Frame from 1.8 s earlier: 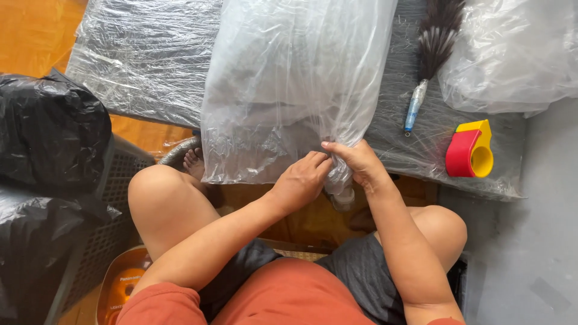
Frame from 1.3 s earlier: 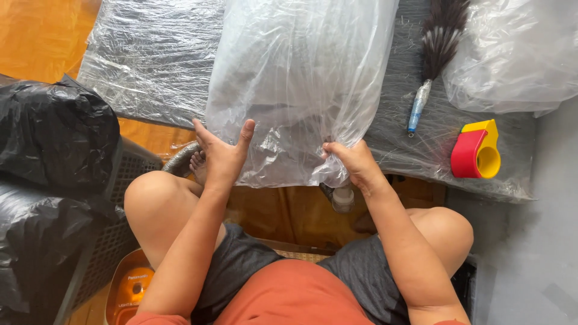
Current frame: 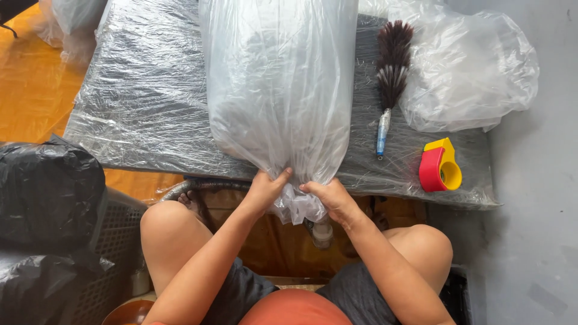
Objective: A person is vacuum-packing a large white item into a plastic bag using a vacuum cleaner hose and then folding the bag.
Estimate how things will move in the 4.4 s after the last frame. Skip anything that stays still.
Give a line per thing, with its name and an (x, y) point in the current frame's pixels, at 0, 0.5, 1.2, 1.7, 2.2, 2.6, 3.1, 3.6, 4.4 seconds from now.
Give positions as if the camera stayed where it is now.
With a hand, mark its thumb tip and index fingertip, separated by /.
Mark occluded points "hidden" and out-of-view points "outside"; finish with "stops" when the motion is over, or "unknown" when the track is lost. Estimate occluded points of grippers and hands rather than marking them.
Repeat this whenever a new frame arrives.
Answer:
vacuum cleaner hose: (221, 183) (223, 182) (220, 183) (206, 182) (217, 181) (220, 183) (220, 183) (215, 184) (200, 189)
left hand: (295, 165)/(285, 164) (295, 189)/(291, 194) (289, 194)/(282, 205) (272, 210)/(262, 210) (286, 205)/(276, 197) (286, 211)/(279, 196) (278, 194)/(268, 193) (284, 194)/(277, 192) (255, 152)/(223, 137)
right hand: (297, 187)/(302, 174) (289, 193)/(297, 177) (277, 186)/(293, 171) (286, 183)/(290, 168) (278, 184)/(279, 169) (272, 185)/(281, 173) (279, 187)/(287, 173) (277, 180)/(284, 168) (280, 184)/(283, 191)

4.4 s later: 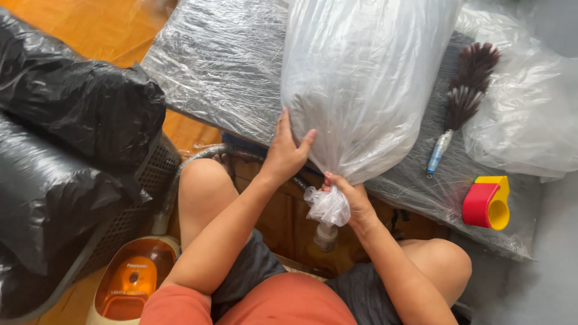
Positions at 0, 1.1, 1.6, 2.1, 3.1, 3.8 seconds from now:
clear plastic bag with white pillow inside: (359, 83) (333, 133) (358, 95) (365, 95) (367, 84) (361, 87)
vacuum cleaner hose: (248, 154) (290, 211) (275, 181) (269, 157) (236, 138) (228, 138)
left hand: (316, 133)/(285, 110) outside (148, 322)/outside unknown
right hand: (325, 171)/(327, 179) (336, 177)/(344, 186) (332, 178)/(338, 186) (325, 185)/(329, 190) (316, 197)/(321, 208) (315, 198)/(315, 202)

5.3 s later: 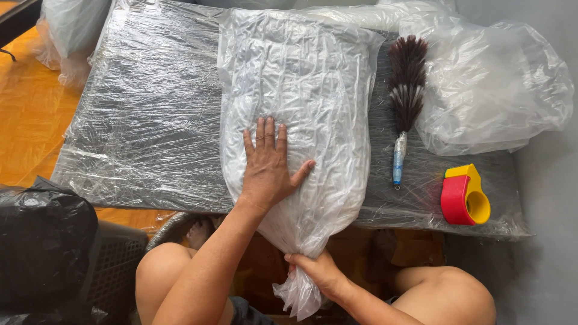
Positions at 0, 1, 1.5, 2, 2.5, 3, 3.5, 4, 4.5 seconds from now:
left hand: (314, 163)/(282, 124) (314, 164)/(283, 126) (314, 164)/(284, 127) (314, 164)/(284, 128) (314, 165)/(285, 129) (291, 141)/(272, 125) (229, 131)/(232, 139) (226, 123)/(223, 126) (328, 164)/(316, 123)
right hand: (287, 256)/(294, 262) (287, 257)/(293, 261) (287, 257)/(294, 263) (287, 258)/(294, 264) (288, 259)/(294, 263) (289, 258)/(295, 262) (289, 257)/(294, 262) (291, 258)/(296, 264) (290, 264)/(298, 275)

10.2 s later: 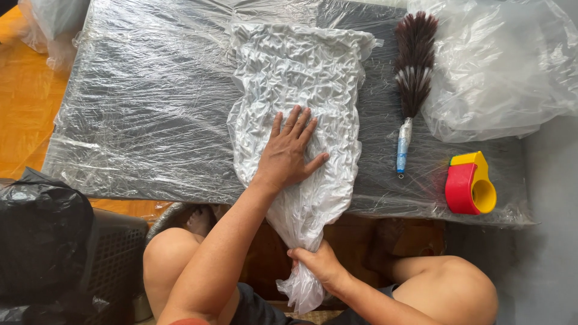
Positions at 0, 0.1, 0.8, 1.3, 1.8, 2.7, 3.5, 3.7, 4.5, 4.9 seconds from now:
clear plastic bag with white pillow inside: (296, 134) (297, 134) (297, 134) (296, 139) (309, 130) (305, 116) (307, 152) (304, 146) (319, 143) (312, 152)
vacuum cleaner hose: (174, 214) (175, 213) (173, 216) (180, 217) (332, 247) (340, 251) (332, 244) (331, 242) (338, 245) (340, 246)

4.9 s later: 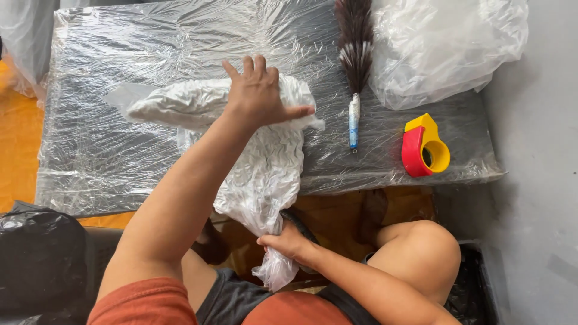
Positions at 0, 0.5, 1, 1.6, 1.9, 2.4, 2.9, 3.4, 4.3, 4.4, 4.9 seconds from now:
clear plastic bag with white pillow inside: (253, 144) (253, 153) (253, 137) (252, 137) (243, 132) (249, 137) (247, 141) (245, 138) (248, 142) (248, 144) (250, 150)
left hand: (315, 108)/(269, 74) (294, 136)/(276, 83) (296, 89)/(269, 68) (298, 77)/(265, 57) (217, 50)/(199, 42) (206, 102)/(200, 82) (240, 144)/(211, 83) (216, 84)/(213, 81) (260, 95)/(243, 65) (266, 121)/(242, 73) (270, 132)/(239, 82)
right hand: (259, 240)/(264, 241) (260, 242)/(264, 241) (264, 243)/(270, 246) (268, 241)/(274, 242) (268, 239)/(273, 239) (268, 242)/(272, 240) (267, 246)/(272, 246) (265, 246)/(271, 251) (265, 245)/(270, 245) stops

